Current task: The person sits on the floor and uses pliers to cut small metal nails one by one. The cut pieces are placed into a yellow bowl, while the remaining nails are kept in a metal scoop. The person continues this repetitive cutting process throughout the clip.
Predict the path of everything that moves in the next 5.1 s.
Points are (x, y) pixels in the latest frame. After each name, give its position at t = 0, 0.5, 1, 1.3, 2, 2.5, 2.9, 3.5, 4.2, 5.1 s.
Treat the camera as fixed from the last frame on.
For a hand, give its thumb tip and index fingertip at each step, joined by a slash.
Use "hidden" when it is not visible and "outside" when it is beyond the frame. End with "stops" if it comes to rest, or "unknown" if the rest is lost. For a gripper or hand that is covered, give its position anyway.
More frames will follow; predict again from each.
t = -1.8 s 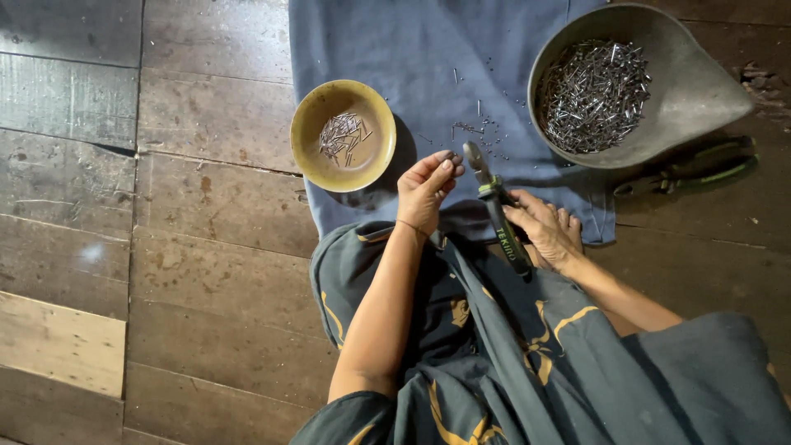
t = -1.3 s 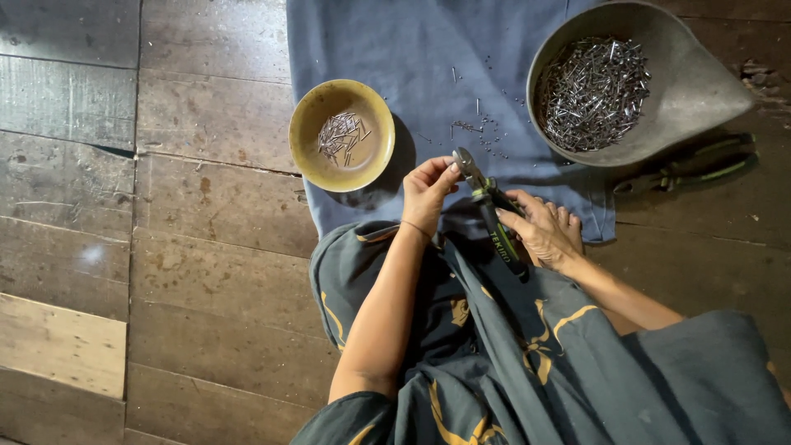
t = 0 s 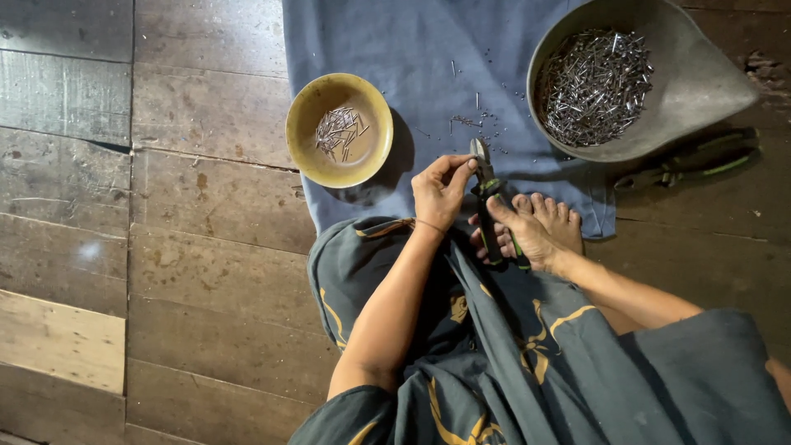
black and green cutting pliers: (492, 198) (492, 203) (486, 201) (507, 193) (512, 186) (516, 184) (504, 189) (492, 194) stops
small metal nail: hidden hidden hidden (444, 178) (446, 167) (448, 160) (446, 156) (451, 155) (450, 157) (462, 156)
left hand: (474, 160)/(472, 156) (472, 163)/(473, 164) (455, 157)/(456, 158) (369, 134)/(340, 131) (439, 178)/(446, 175) (448, 159)/(446, 152) (446, 161)/(442, 147) (458, 166)/(449, 142) (453, 162)/(442, 138) (459, 163)/(452, 143)
right hand: (509, 190)/(468, 213) (487, 207)/(474, 225) (470, 216)/(474, 234) (484, 209)/(492, 236) (496, 204)/(500, 225) (525, 177)/(499, 201) (517, 201)/(507, 188) (504, 212)/(508, 197) (502, 212)/(505, 190) (493, 196)/(493, 217)

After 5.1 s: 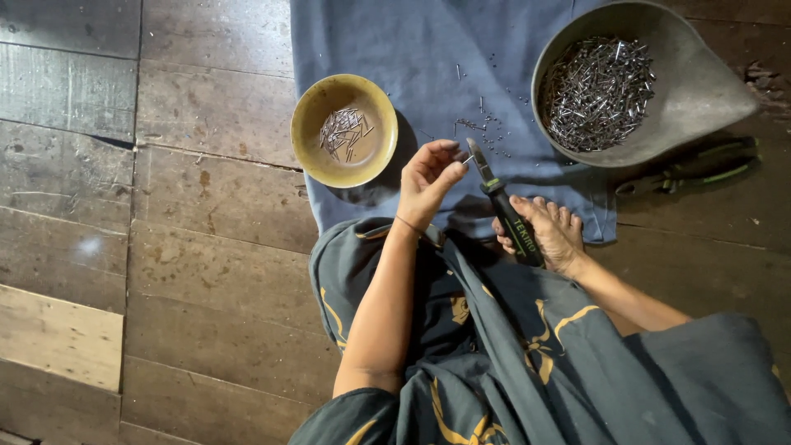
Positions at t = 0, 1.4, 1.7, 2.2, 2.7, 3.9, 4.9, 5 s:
black and green cutting pliers: (498, 198) (495, 204) (493, 209) (507, 199) (513, 194) stops
small metal nail: hidden hidden hidden (429, 199) hidden (449, 173) (453, 159) (449, 156)
left hand: (463, 165)/(456, 146) (473, 166)/(469, 164) (472, 167)/(471, 169) (398, 146)/(379, 141) (419, 194)/(422, 194) (453, 176)/(443, 186) (458, 159)/(449, 157) (451, 156)/(446, 150)
right hand: (496, 199)/(495, 220) (512, 193)/(479, 224) (498, 205)/(482, 227) (493, 210)/(501, 225) (491, 207)/(513, 207) (498, 211)/(504, 229) (516, 197)/(514, 214) (517, 205)/(519, 196)

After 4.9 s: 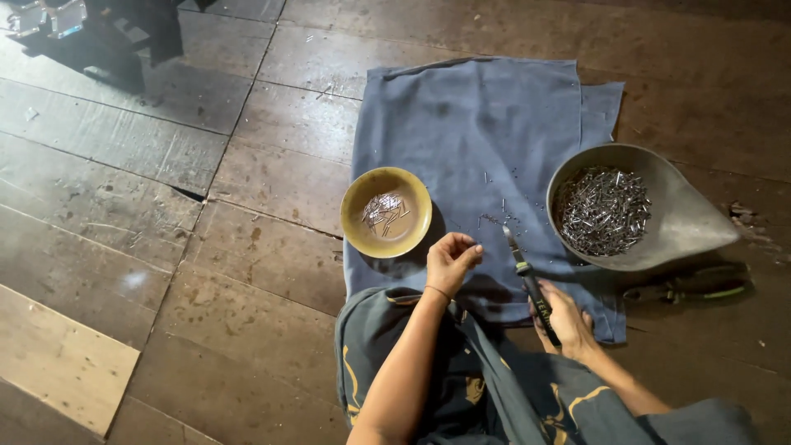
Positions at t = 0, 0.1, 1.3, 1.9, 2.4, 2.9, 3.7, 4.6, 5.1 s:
black and green cutting pliers: (528, 279) (526, 281) (515, 282) (513, 283) (512, 280) (508, 284) (503, 296) (511, 283) (506, 289)
small metal nail: (477, 247) (474, 244) (488, 247) (491, 243) (494, 245) (496, 249) (485, 259) (490, 245) (491, 249)
left hand: (481, 248)/(474, 245) (475, 245)/(471, 239) (494, 257)/(481, 237) (493, 245)/(491, 244) (491, 246)/(490, 246) (492, 250)/(491, 249) (484, 260)/(484, 259) (490, 246)/(489, 249) (493, 250)/(490, 254)
right hand: (531, 288)/(528, 304) (532, 296)/(533, 288) (523, 280)/(510, 308) (527, 280)/(510, 310) (531, 270)/(522, 300) (514, 286)/(493, 311) (500, 332)/(517, 331) (522, 292)/(507, 305) (519, 279)/(481, 306)

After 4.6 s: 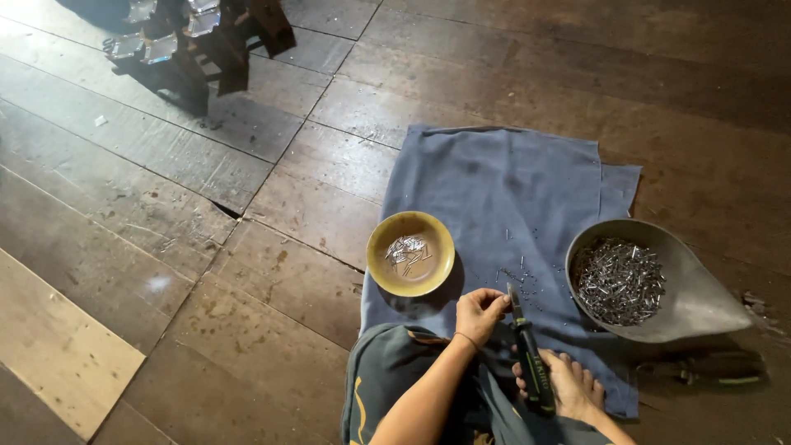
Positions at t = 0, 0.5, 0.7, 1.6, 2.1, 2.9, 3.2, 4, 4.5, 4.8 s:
black and green cutting pliers: (525, 339) (522, 341) (525, 342) (545, 329) (542, 331) (534, 332) (520, 341) stops
small metal nail: hidden hidden hidden (470, 321) (477, 311) (490, 296) (494, 291) (504, 299) stops
left hand: (509, 297)/(507, 301) (511, 302)/(508, 305) (511, 303)/(510, 306) (459, 293)/(458, 288) (467, 328)/(467, 320) (493, 300)/(493, 290) (490, 292)/(491, 292) (507, 301)/(501, 295) (510, 302)/(510, 303) (509, 306)/(505, 300)
right hand: (535, 349)/(519, 360) (536, 332)/(496, 355) (518, 344)/(538, 372) (529, 343)/(523, 350) (530, 342)/(531, 352) (535, 344)/(536, 349) (521, 363)/(542, 353) (529, 338)/(540, 359) (534, 354)/(547, 360) (527, 357)/(553, 372)

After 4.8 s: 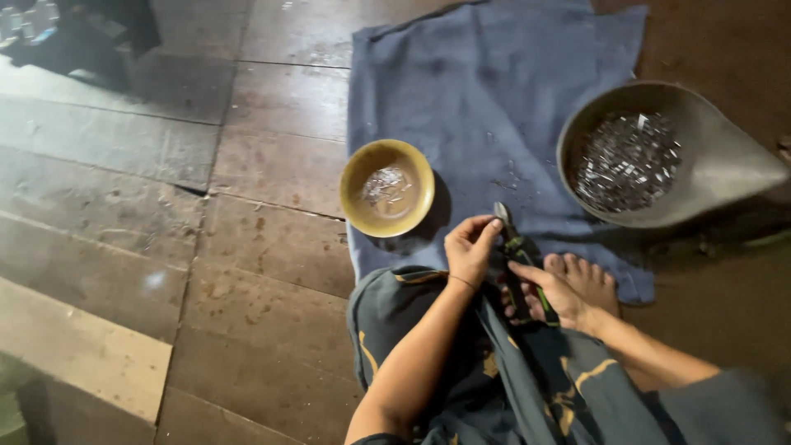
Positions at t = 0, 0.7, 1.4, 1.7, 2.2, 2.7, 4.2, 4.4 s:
black and green cutting pliers: (518, 256) (514, 257) (516, 261) (514, 258) (544, 249) (545, 246) (527, 251) (526, 252)
left hand: (500, 223)/(496, 217) (497, 218)/(496, 220) (503, 222)/(500, 225) (493, 220)/(495, 223) (417, 196)/(414, 190) (455, 200)/(457, 202) (495, 226)/(485, 201) (501, 220)/(493, 206)
right hand: (526, 275)/(558, 281) (528, 276)/(542, 291) (519, 281)/(527, 298) (504, 278)/(512, 295) (517, 272)/(528, 286) (532, 263)/(540, 290) (535, 248)/(577, 256) (533, 250)/(573, 263)

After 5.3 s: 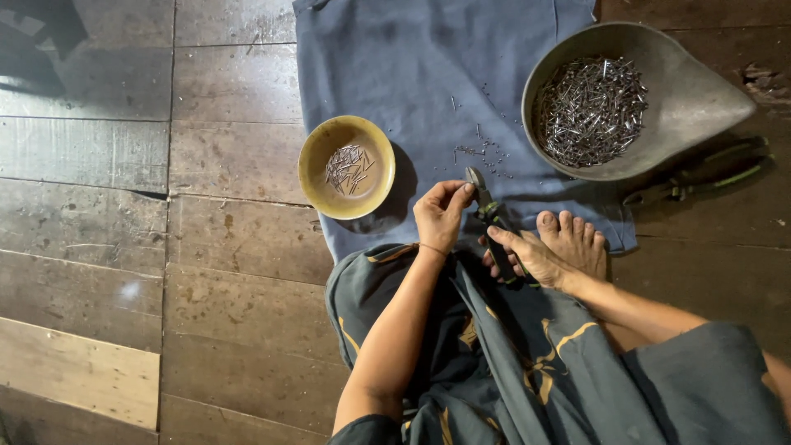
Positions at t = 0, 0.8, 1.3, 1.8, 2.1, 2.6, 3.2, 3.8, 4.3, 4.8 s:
black and green cutting pliers: (493, 221) (487, 224) (526, 201) (524, 206) (513, 209) (499, 225) (505, 213) (497, 219) stops
small metal nail: hidden hidden hidden hidden (454, 187) (456, 186) (470, 180) stops
left hand: (471, 184)/(468, 185) (458, 181)/(459, 184) (430, 212)/(431, 207) (454, 210)/(448, 208) (454, 189)/(451, 184) (458, 188)/(446, 172) (472, 195)/(461, 176) (471, 185)/(471, 181) stops
right hand: (489, 226)/(487, 246) (479, 236)/(480, 249) (506, 221)/(514, 234) (511, 222)/(521, 237) (512, 222)/(523, 222) (505, 238)/(524, 216) (512, 208)/(555, 212) (517, 220)/(539, 239) (513, 228)/(512, 245) (505, 208)/(493, 243)

